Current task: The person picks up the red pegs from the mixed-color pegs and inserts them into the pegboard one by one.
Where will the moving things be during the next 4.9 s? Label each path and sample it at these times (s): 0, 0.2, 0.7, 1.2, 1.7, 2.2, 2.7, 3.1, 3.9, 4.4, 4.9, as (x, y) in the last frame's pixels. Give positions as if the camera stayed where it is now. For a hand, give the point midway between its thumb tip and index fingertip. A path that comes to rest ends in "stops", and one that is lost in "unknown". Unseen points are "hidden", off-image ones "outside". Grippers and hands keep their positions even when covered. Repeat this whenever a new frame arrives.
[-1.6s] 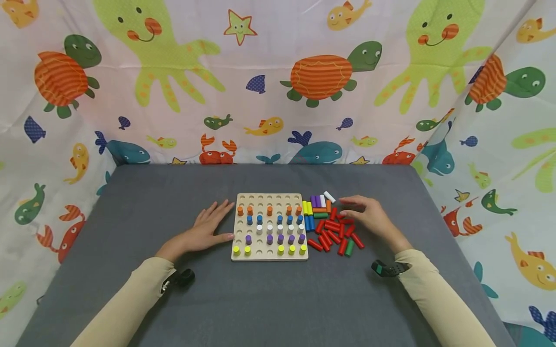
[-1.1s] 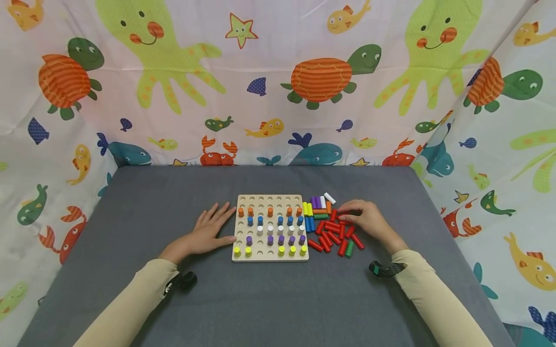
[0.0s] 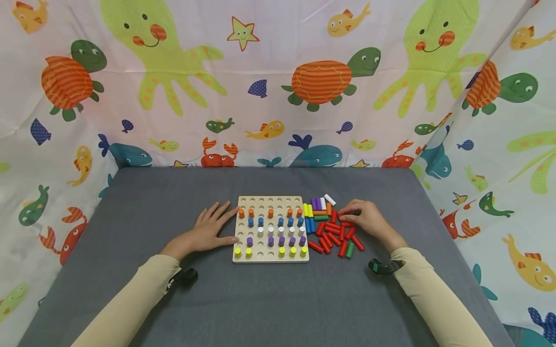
red peg: (342, 217) (342, 216) (338, 209) (331, 205) (324, 201) (315, 196) (306, 190) (299, 193) stops
right hand: (340, 216) (340, 214) (338, 206) (332, 203) (323, 200) (314, 194) (307, 188) (301, 190) (301, 194) stops

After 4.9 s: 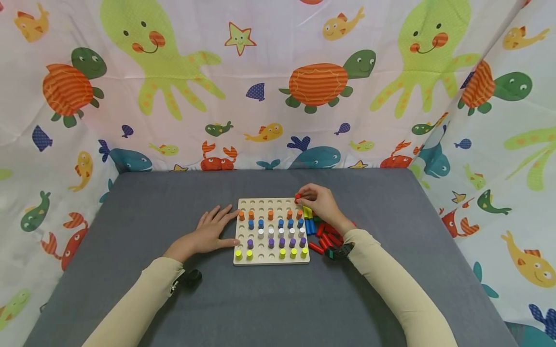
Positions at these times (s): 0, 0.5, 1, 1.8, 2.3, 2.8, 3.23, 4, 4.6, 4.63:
red peg: (348, 224) (348, 224) (348, 224) (348, 224) (348, 224) (347, 223) (345, 222) (340, 216) (326, 210) (325, 210)
right hand: (300, 197) (299, 197) (306, 189) (335, 209) (342, 220) (342, 222) (341, 222) (338, 217) (325, 211) (324, 210)

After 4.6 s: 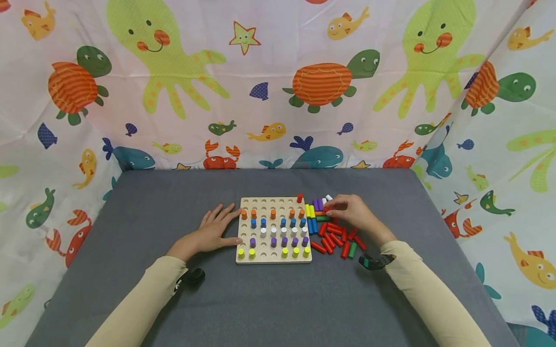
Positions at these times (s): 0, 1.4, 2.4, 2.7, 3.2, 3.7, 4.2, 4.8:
red peg: (328, 209) (303, 187) (292, 195) stops
right hand: (326, 210) (303, 188) (294, 195) (293, 196) (292, 197) (292, 197) (299, 188) (321, 192)

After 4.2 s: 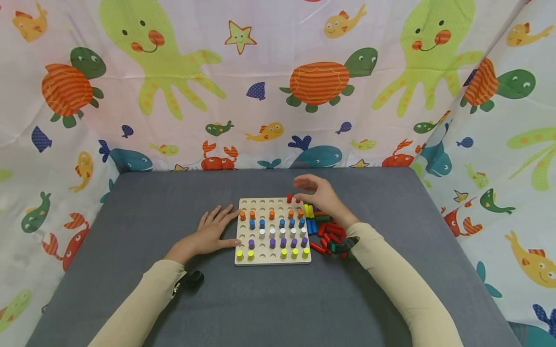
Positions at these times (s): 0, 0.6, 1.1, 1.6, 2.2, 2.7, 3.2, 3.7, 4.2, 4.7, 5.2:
red peg: (335, 218) (335, 218) (335, 218) (335, 216) (336, 214) (336, 212) (336, 213) (336, 212) (332, 206) (319, 199) (302, 193)
right hand: (297, 188) (320, 192) (335, 204) (335, 214) (335, 215) (335, 214) (335, 214) (336, 213) (332, 207) (318, 200) (303, 195)

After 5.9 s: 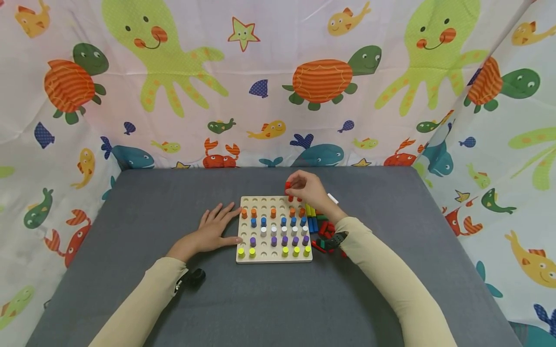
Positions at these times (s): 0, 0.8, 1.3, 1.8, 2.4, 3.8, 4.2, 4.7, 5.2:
red peg: (288, 185) (283, 192) (282, 194) stops
right hand: (289, 187) (285, 192) (284, 194) (283, 195) (283, 195) (305, 185) (325, 195) (333, 217) (334, 222)

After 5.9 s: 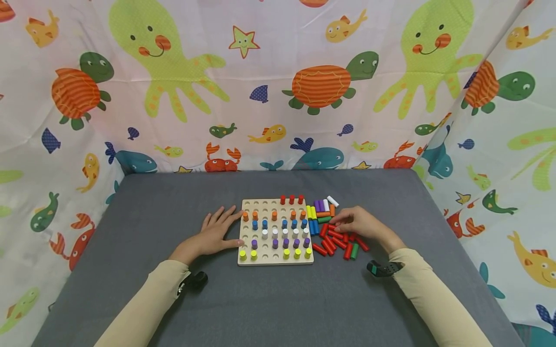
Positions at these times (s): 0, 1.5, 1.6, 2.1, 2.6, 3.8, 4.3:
red peg: (334, 227) (327, 217) (326, 216) (321, 212) (314, 205) (290, 193) (283, 188)
right hand: (333, 225) (328, 217) (327, 216) (321, 212) (314, 207) (292, 196) (284, 190)

